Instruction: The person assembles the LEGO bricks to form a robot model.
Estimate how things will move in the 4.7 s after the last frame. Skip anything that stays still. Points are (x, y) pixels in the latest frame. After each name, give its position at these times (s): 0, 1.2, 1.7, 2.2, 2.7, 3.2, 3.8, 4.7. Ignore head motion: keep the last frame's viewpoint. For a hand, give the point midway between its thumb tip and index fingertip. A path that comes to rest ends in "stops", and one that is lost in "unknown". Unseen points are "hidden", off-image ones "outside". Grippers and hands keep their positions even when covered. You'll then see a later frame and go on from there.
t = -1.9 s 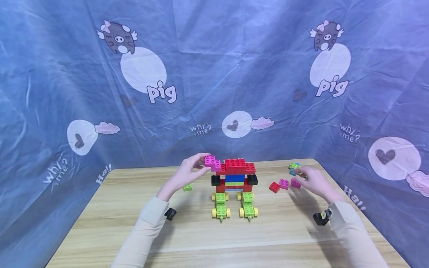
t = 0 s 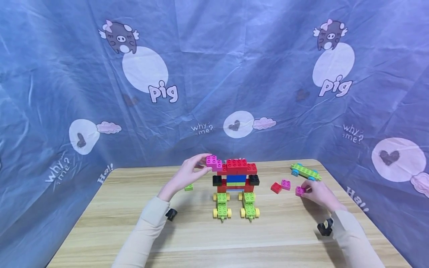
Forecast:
pink square brick: (300, 191) (288, 176) (278, 168) (268, 163) (261, 163) (258, 163) stops
right hand: (307, 195) (295, 178) (285, 171) (275, 166) (268, 166) (263, 166) stops

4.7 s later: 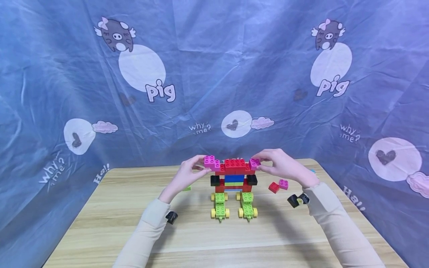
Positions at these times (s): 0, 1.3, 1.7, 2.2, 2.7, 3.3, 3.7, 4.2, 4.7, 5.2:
pink square brick: (283, 184) (283, 184) (283, 184) (283, 184) (283, 184) (283, 184) (286, 186) (289, 189) (290, 191) (290, 186)
right hand: (259, 166) (259, 167) (264, 163) (283, 167) (292, 181) (292, 186) (294, 188) (297, 192) (298, 193) (297, 188)

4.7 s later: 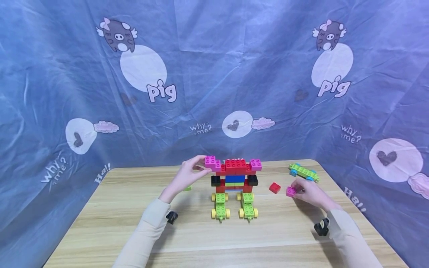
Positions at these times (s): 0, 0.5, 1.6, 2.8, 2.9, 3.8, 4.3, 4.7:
pink square brick: (291, 191) (290, 186) (282, 172) (270, 158) (269, 158) (263, 159) stops
left hand: (214, 166) (214, 166) (215, 161) (254, 162) (256, 163) (260, 165) stops
right hand: (299, 194) (298, 188) (290, 173) (278, 160) (278, 160) (270, 161) stops

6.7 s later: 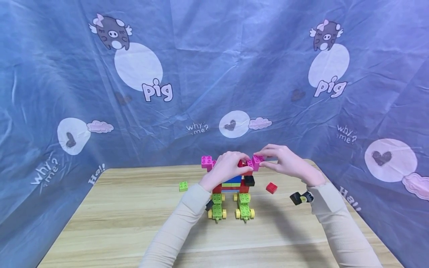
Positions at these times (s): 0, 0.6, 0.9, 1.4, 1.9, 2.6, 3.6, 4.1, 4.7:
left hand: (257, 166) (257, 166) (257, 166) (257, 166) (257, 166) (257, 166) (236, 160) (220, 162) (212, 164)
right hand: (262, 162) (263, 163) (263, 163) (263, 162) (263, 163) (263, 164) (264, 162) (270, 162) (280, 174)

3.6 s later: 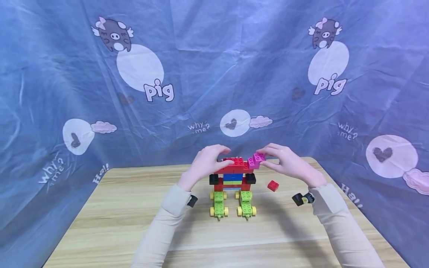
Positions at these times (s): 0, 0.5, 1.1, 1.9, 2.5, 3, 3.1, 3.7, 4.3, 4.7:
red square brick: (273, 185) (273, 185) (273, 185) (272, 185) (272, 185) (276, 185) (278, 183) (282, 169) (280, 154) (270, 148)
left hand: (237, 158) (221, 160) (213, 162) stops
right hand: (264, 160) (270, 159) (280, 172) (279, 186) (279, 188) (284, 186) (285, 185) (291, 171) (288, 156) (278, 151)

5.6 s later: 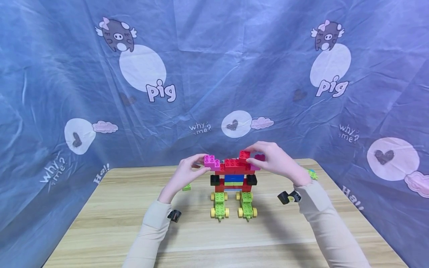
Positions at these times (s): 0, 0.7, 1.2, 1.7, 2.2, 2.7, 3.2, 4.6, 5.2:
red square brick: (245, 156) (238, 158) (236, 159) stops
right hand: (250, 158) (243, 160) (241, 161) (240, 161) stops

